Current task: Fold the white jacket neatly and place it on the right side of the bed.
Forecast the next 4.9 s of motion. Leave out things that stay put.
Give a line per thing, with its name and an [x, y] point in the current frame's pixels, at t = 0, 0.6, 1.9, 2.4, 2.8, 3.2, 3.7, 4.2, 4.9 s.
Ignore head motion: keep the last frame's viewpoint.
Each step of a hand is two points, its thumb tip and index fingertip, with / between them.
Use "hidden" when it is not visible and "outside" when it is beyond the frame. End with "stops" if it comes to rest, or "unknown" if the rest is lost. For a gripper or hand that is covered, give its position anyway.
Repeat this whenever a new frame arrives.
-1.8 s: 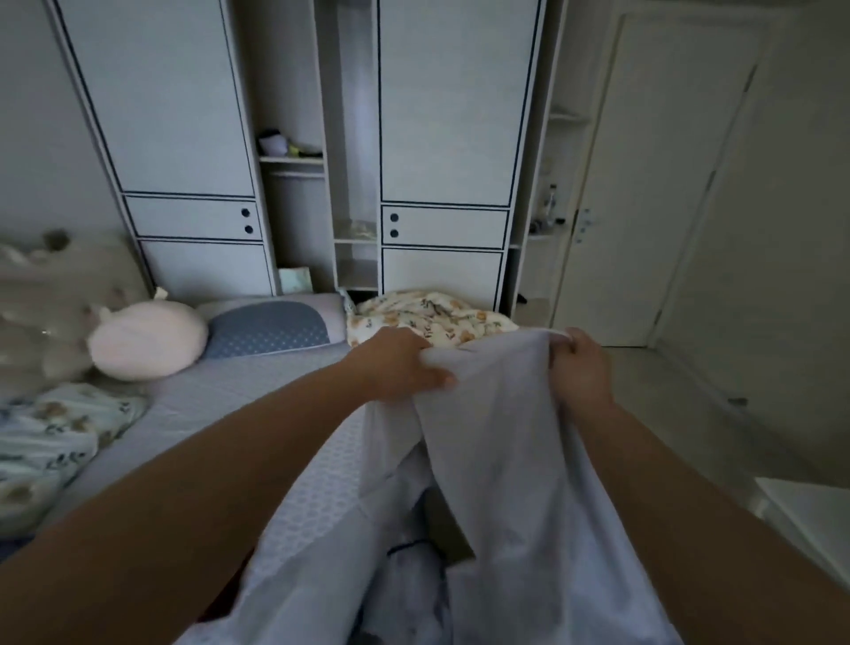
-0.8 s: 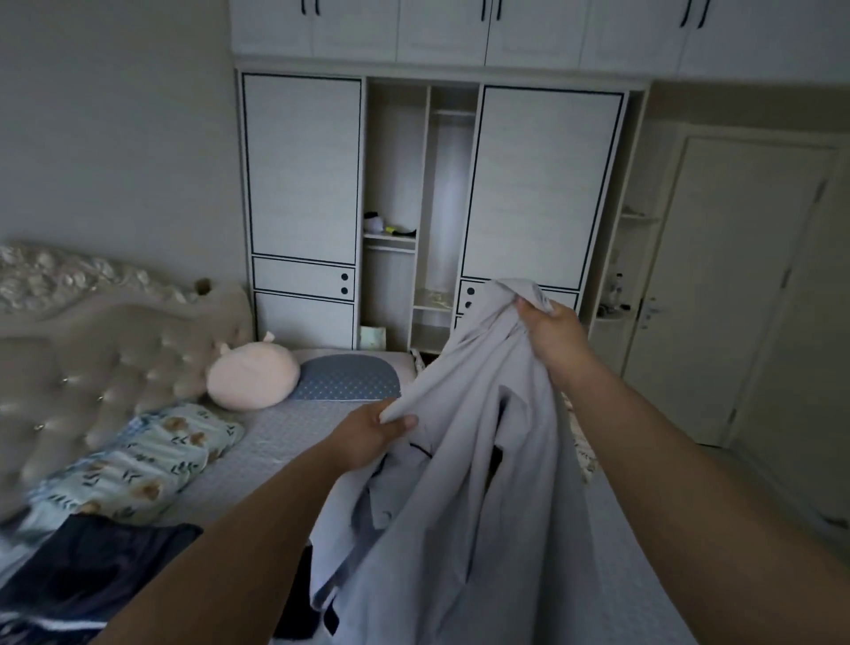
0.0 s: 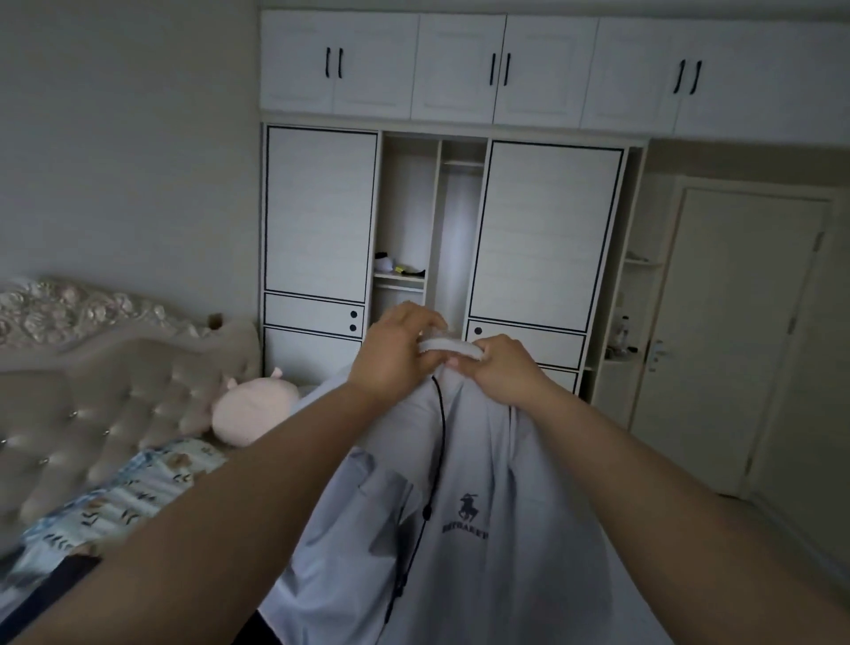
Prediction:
white hooded jacket: [458, 532] [484, 530] [489, 546] [470, 552] [467, 595] [471, 589] [487, 564] [488, 549] [493, 556]
left hand: [440, 356]/[434, 331] [404, 467]/[408, 480] [460, 427]/[434, 423] [379, 373]/[370, 357] [456, 401]/[446, 402] [447, 386]/[456, 392] [459, 453]/[437, 444] [426, 380]/[429, 401] [403, 364]/[394, 378]
right hand: [445, 357]/[466, 372] [527, 340]/[535, 363] [527, 358]/[533, 365] [513, 401]/[528, 398] [441, 434]/[446, 398] [469, 415]/[487, 428] [504, 394]/[499, 400] [544, 443]/[555, 428] [648, 396]/[649, 419]

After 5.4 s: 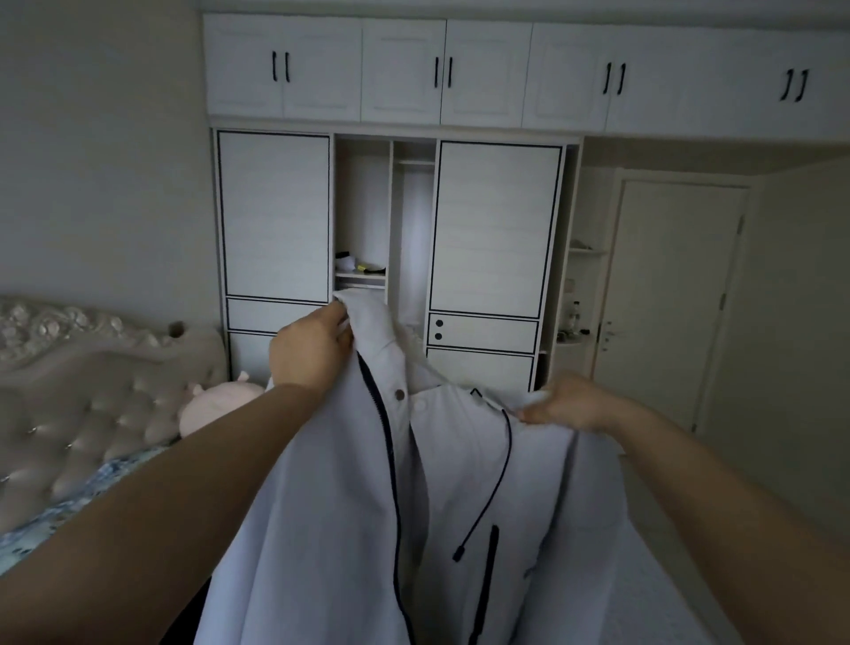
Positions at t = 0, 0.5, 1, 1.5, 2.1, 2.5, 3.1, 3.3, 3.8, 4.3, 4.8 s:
white hooded jacket: [425, 519] [445, 635] outside [435, 624] outside outside outside outside outside stops
left hand: [343, 320]/[338, 320] [354, 447]/[346, 447] [368, 516]/[358, 527] outside outside outside outside outside outside outside outside
right hand: [513, 419]/[537, 423] [554, 462]/[561, 468] [517, 539]/[522, 549] outside outside outside outside outside outside outside outside

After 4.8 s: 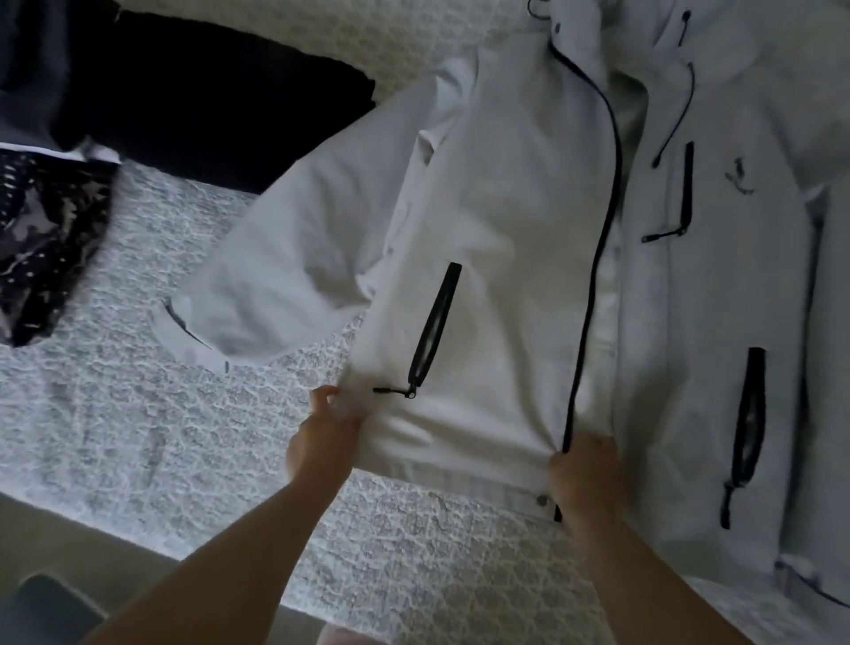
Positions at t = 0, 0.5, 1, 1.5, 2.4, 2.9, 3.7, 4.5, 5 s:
white hooded jacket: [604, 273] [590, 273] [577, 216] [586, 252] [590, 268] [589, 269] [611, 281] [629, 292] [636, 296]
left hand: [351, 410]/[336, 395] [332, 299]/[269, 245] outside [381, 262]/[363, 260] [388, 298]/[352, 292] [344, 329]/[332, 343] [554, 446]/[569, 435] [555, 426]/[538, 377] [708, 531]/[716, 462]
right hand: [568, 451]/[581, 447] [462, 297]/[465, 261] [413, 198]/[433, 145] [446, 267]/[450, 234] [555, 344]/[551, 363] [531, 359]/[531, 376] [581, 520]/[595, 469] [790, 557]/[793, 497] outside

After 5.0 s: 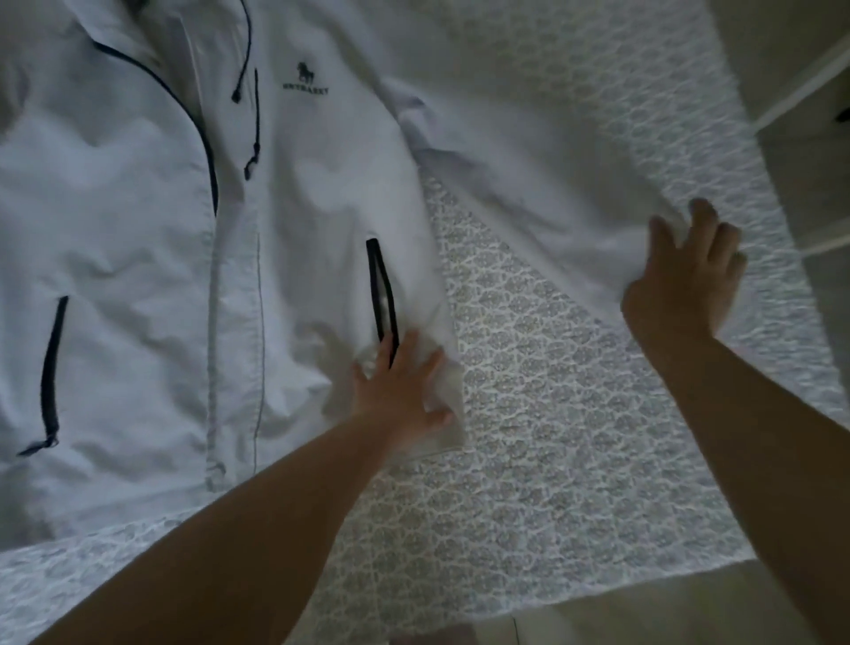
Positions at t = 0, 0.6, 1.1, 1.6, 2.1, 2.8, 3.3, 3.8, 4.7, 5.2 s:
white hooded jacket: [232, 239] [239, 233] [236, 234] [228, 241] [226, 243] [227, 258] [211, 256] [209, 325] [234, 387] [216, 324]
left hand: [449, 409]/[438, 344] [395, 415]/[375, 348] [415, 396]/[398, 343] [289, 393]/[243, 377] [234, 376]/[202, 364] [196, 541]/[206, 485] [151, 496]/[194, 442] [135, 606]/[187, 538] [189, 293]/[174, 274] [125, 159]/[110, 153]
right hand: [640, 286]/[653, 228] [399, 402]/[429, 392] [442, 394]/[453, 391] [433, 389]/[463, 394] [467, 390]/[475, 397] [343, 503]/[326, 454] [360, 449]/[322, 416] [363, 552]/[334, 514] [262, 352]/[260, 330] [207, 192]/[227, 159]

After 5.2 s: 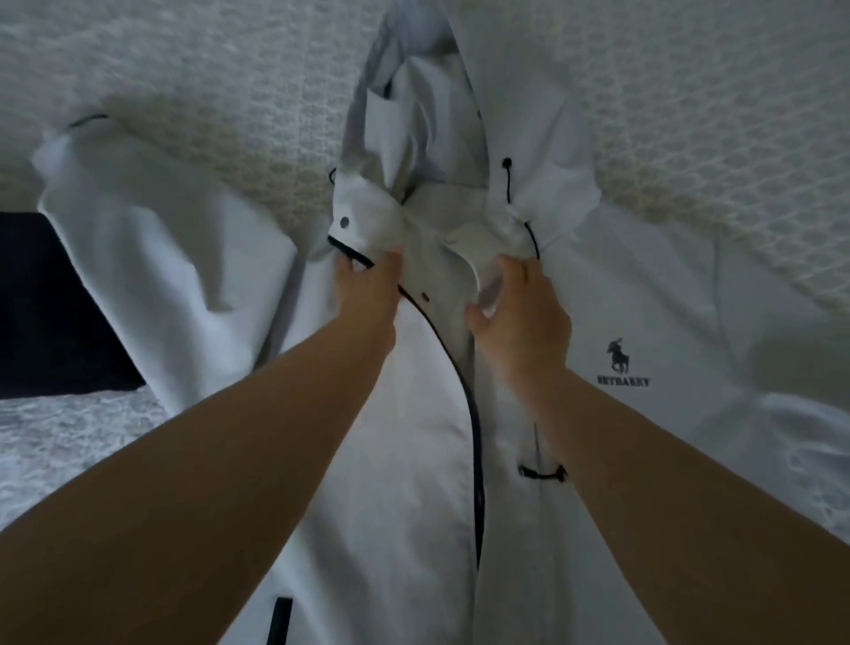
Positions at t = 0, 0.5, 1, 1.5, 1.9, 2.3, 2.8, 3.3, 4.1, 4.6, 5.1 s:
white hooded jacket: [471, 465] [478, 429] [464, 424] [482, 461] [518, 468] [605, 446] [819, 449] outside [786, 422] outside outside
left hand: [389, 250]/[363, 237] [481, 291]/[458, 244] [439, 251]/[443, 239] [482, 319]/[470, 303] [727, 433]/[727, 368] [766, 446]/[798, 390] outside outside outside outside outside
right hand: [471, 299]/[496, 263] [515, 250]/[512, 229] [477, 290]/[464, 264] [588, 369]/[566, 334] outside outside outside outside outside outside outside

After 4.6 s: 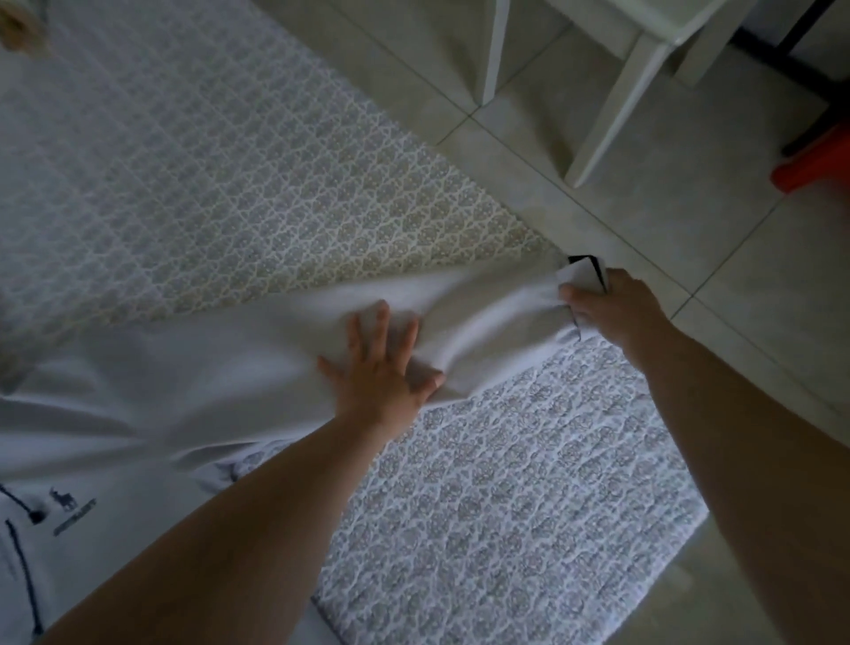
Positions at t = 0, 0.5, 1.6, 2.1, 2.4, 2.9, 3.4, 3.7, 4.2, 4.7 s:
white hooded jacket: [173, 452] [148, 478] outside outside outside outside outside outside outside outside
left hand: [441, 372]/[412, 310] [464, 337]/[424, 297] outside outside outside outside outside outside outside outside/[6, 568]
right hand: [557, 288]/[568, 286] [524, 280]/[548, 282] [42, 607]/outside outside outside/[5, 596] outside/[194, 644] outside outside outside [63, 596]/[55, 533]

